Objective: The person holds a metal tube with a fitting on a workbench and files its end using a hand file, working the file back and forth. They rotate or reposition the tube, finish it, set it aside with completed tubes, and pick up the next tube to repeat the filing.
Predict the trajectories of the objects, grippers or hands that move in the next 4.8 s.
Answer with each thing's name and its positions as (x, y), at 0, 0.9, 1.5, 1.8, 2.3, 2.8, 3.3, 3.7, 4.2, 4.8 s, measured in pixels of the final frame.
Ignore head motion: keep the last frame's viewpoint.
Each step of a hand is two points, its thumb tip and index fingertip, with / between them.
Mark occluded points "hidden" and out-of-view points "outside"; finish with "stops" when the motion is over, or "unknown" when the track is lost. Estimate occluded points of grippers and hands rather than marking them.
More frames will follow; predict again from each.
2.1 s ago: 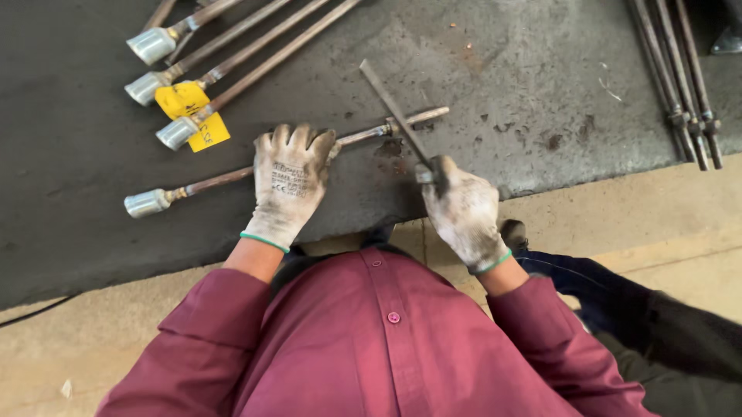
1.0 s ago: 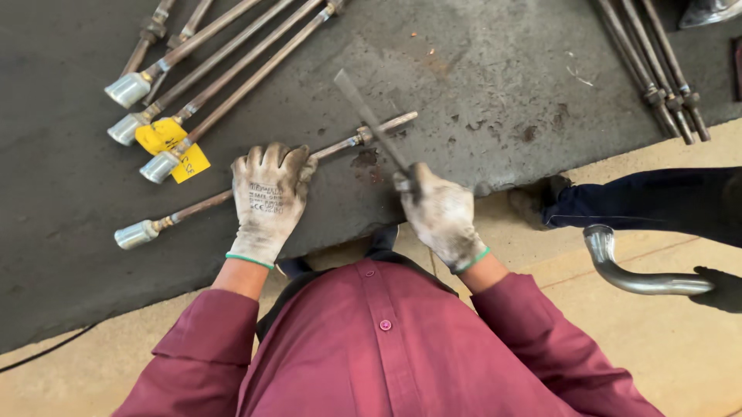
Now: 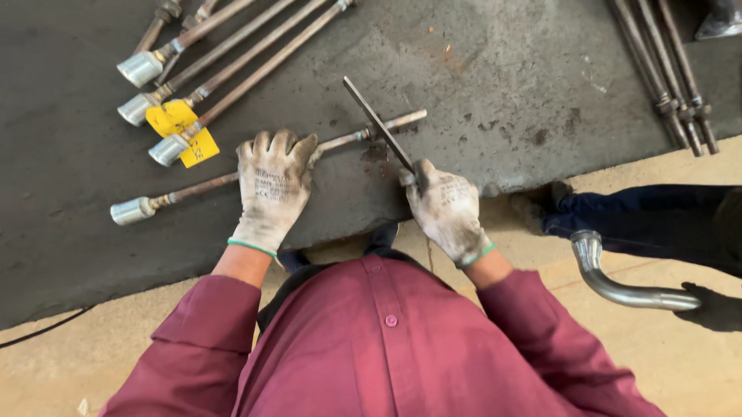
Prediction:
flat metal hand file: (384, 132) (387, 114) (369, 125) (374, 118) (423, 111) (453, 107) (431, 120) (430, 122) (434, 122) (622, 61)
copper tube with silver fitting: (272, 164) (268, 169) (271, 167) (271, 166) (277, 167) (283, 94) (246, 72) outside outside outside
bunch of tubes with yellow tags: (230, 58) (230, 58) (230, 58) (230, 58) (230, 58) (230, 58) outside outside outside outside
left hand: (308, 172)/(315, 141) (303, 172)/(310, 141) (312, 168)/(313, 145) (312, 157)/(312, 140) (315, 164)/(315, 144) (307, 72)/(305, 54) (271, 53)/(269, 4) outside outside (329, 124)/(301, 83)
right hand: (407, 180)/(417, 178) (416, 174)/(418, 174) (397, 174)/(410, 171) (402, 176)/(411, 169) (436, 160)/(448, 159) (452, 147)/(463, 159) (435, 159)/(445, 166) (434, 165)/(442, 169) (434, 164)/(444, 171) (632, 89)/(674, 55)

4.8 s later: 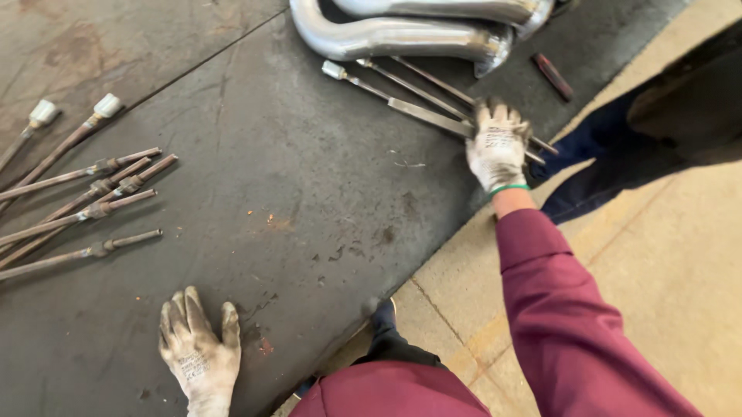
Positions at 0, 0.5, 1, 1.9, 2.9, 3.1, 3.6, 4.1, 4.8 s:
flat metal hand file: (438, 119) (429, 134) (420, 147) (377, 175) (292, 305) (282, 298) (281, 297) (273, 306) (277, 291)
copper tube with silver fitting: (412, 110) (404, 112) (381, 156) (251, 229) (187, 393) stops
copper tube with silver fitting: (458, 95) (437, 99) (420, 145) (370, 198) (367, 209) stops
copper tube with silver fitting: (435, 101) (420, 103) (405, 138) (359, 187) (358, 193) stops
left hand: (228, 307)/(188, 292) (230, 308)/(195, 291) (238, 303)/(207, 284) (271, 238)/(275, 235) (238, 342)/(229, 322) stops
right hand: (461, 134)/(472, 96) (450, 146)/(449, 100) (427, 167)/(446, 154) (385, 191)/(393, 177) (329, 332)/(324, 314) (323, 331)/(314, 317) (320, 326)/(322, 312) (310, 329)/(307, 310) (317, 320)/(319, 313)

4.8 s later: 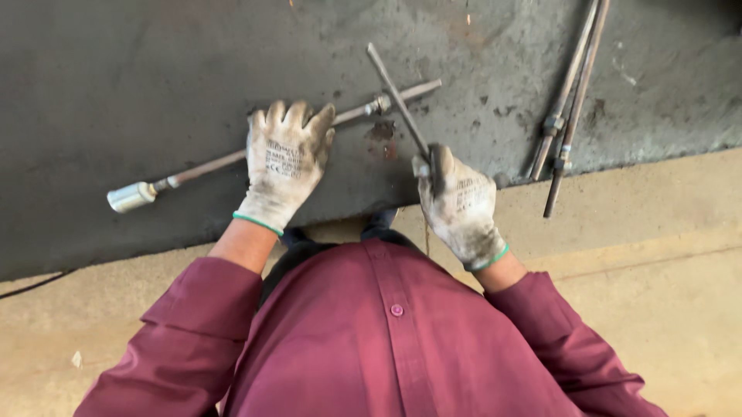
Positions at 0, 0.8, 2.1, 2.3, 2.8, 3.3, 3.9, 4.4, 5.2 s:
flat metal hand file: (403, 111) (383, 96) (374, 77) (390, 104) (443, 183) (424, 136) (384, 88) (371, 69) (407, 119)
copper tube with silver fitting: (278, 141) (278, 141) (280, 143) (283, 143) (280, 145) (272, 132) (275, 131) (274, 129) (268, 113)
left hand: (328, 136)/(330, 109) (330, 134)/(333, 108) (331, 135)/(333, 110) (330, 140)/(335, 112) (330, 139)/(333, 113) (325, 125)/(325, 100) (328, 125)/(330, 97) (326, 122)/(327, 101) (324, 111)/(332, 79)
right hand: (422, 165)/(430, 159) (404, 147)/(416, 135) (400, 136)/(412, 112) (403, 154)/(422, 127) (460, 227)/(451, 223) (443, 191)/(448, 147) (414, 153)/(406, 98) (401, 143)/(394, 85) (428, 175)/(426, 123)

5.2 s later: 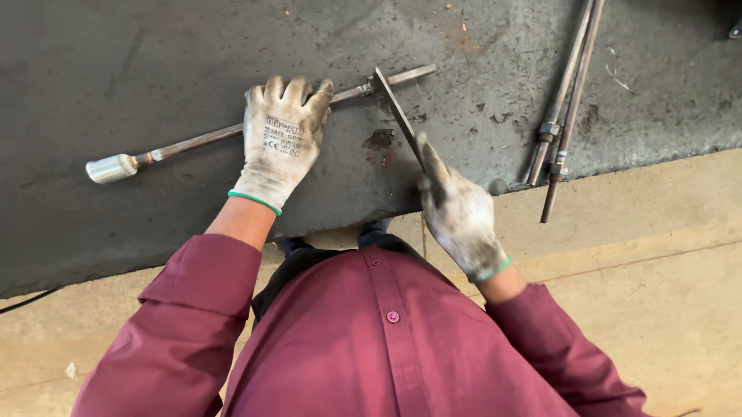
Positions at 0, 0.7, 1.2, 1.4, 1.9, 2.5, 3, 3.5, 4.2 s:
flat metal hand file: (405, 125) (395, 114) (417, 170) (432, 143) (427, 141) (391, 121) (426, 123) (398, 114) (401, 118)
left hand: (321, 117)/(328, 86) (326, 119)/(335, 86) (322, 120)/(332, 88) (324, 116)/(330, 88) (328, 119)/(332, 91) (325, 126)/(329, 103) (326, 112)/(324, 85) (324, 114)/(327, 85) (333, 109)/(334, 88)
right hand: (426, 180)/(424, 129) (416, 168)/(410, 109) (446, 225)/(436, 177) (448, 200)/(451, 158) (445, 197)/(449, 154) (411, 184)/(406, 130) (439, 185)/(447, 139) (413, 171)/(411, 118) (416, 174)/(414, 121)

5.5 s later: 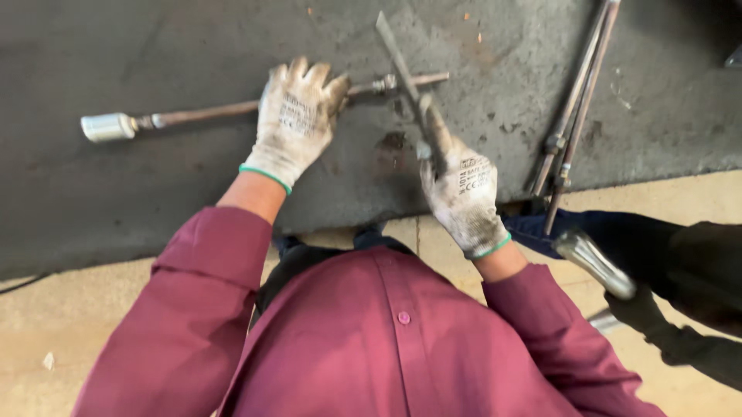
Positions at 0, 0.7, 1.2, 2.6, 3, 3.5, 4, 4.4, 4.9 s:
flat metal hand file: (407, 81) (408, 115) (458, 128) (464, 106) (510, 123) (479, 111) (396, 107) (410, 93) (397, 87)
copper tube with silver fitting: (267, 104) (270, 102) (281, 101) outside outside hidden hidden hidden hidden
copper tube with silver fitting: (586, 95) (586, 95) (586, 95) (628, 54) (309, 102) (278, 124) (272, 119) stops
left hand: (337, 105)/(343, 87) (338, 100)/(339, 70) (324, 97)/(343, 66) (527, 67)/(531, 67) (272, 116)/(298, 83) (312, 128)/(325, 99) (319, 122)/(324, 99) stops
right hand: (425, 150)/(429, 97) (428, 165)/(431, 118) (467, 170)/(473, 145) (442, 162)/(453, 141) (487, 167)/(462, 162) (464, 167)/(456, 163) (418, 168)/(423, 150) (423, 155)/(432, 138) (415, 155)/(425, 139)

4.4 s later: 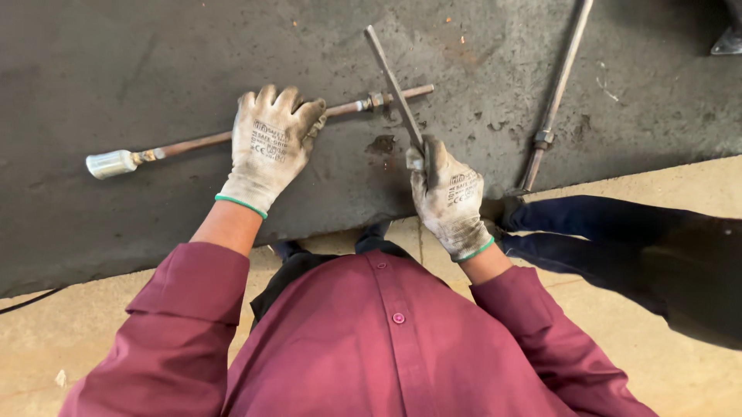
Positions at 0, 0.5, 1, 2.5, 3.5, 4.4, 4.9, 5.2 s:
flat metal hand file: (399, 97) (386, 92) (375, 100) (389, 84) (384, 92) (381, 84) (380, 94) (376, 98)
right hand: (414, 157)/(422, 139) (407, 157)/(416, 141) (399, 152)/(413, 128) (405, 150)/(423, 150) (407, 153)/(417, 147) (405, 155)/(412, 102) (407, 165)/(407, 114) (405, 165)/(402, 115)

